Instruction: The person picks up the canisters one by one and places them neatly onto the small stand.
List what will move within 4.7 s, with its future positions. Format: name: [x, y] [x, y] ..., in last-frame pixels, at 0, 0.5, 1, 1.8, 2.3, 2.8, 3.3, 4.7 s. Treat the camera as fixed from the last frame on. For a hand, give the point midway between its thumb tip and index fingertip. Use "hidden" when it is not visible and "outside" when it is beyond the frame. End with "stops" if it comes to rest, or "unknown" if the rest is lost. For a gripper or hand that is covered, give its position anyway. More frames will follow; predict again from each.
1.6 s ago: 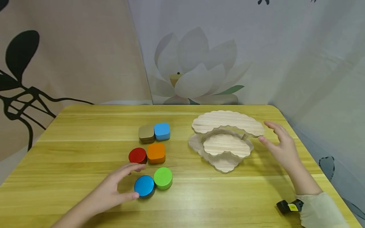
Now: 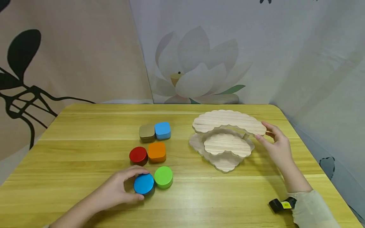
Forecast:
round blue canister: [144, 186] [148, 181] [155, 173] [178, 154] [194, 142] [214, 129] [235, 120] [257, 119]
left hand: [144, 185] [148, 180] [156, 172] [179, 154] [195, 141] [214, 128] [235, 119] [258, 117]

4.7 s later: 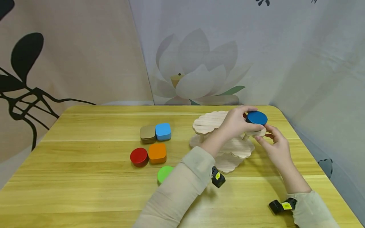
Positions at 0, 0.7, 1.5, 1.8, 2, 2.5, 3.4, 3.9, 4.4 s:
left hand: [257, 118] [260, 121] [256, 118] [256, 124] [254, 130] [233, 143] [185, 161] [170, 169] [167, 173]

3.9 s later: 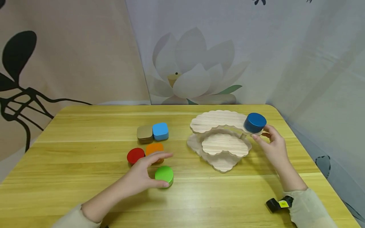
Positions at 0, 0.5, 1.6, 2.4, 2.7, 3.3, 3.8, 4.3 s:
round green canister: [164, 177] [164, 177] [164, 179] [172, 172] [177, 166] [190, 154] [201, 142] [214, 134]
left hand: [168, 168] [164, 173] [165, 177] [174, 169] [179, 163] [192, 151] [202, 139] [214, 132]

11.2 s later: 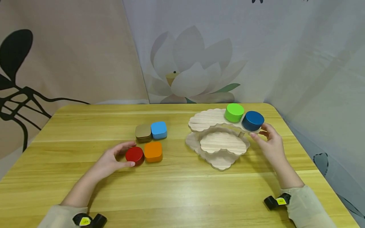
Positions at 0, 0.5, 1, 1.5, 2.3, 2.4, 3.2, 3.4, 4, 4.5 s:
round red canister: [135, 156] [135, 156] [134, 155] [132, 153] [136, 149] [138, 148] [157, 139] [166, 137] [187, 126] [199, 116]
left hand: [133, 152] [133, 154] [133, 154] [130, 151] [135, 147] [137, 146] [156, 137] [165, 135] [187, 123] [198, 113]

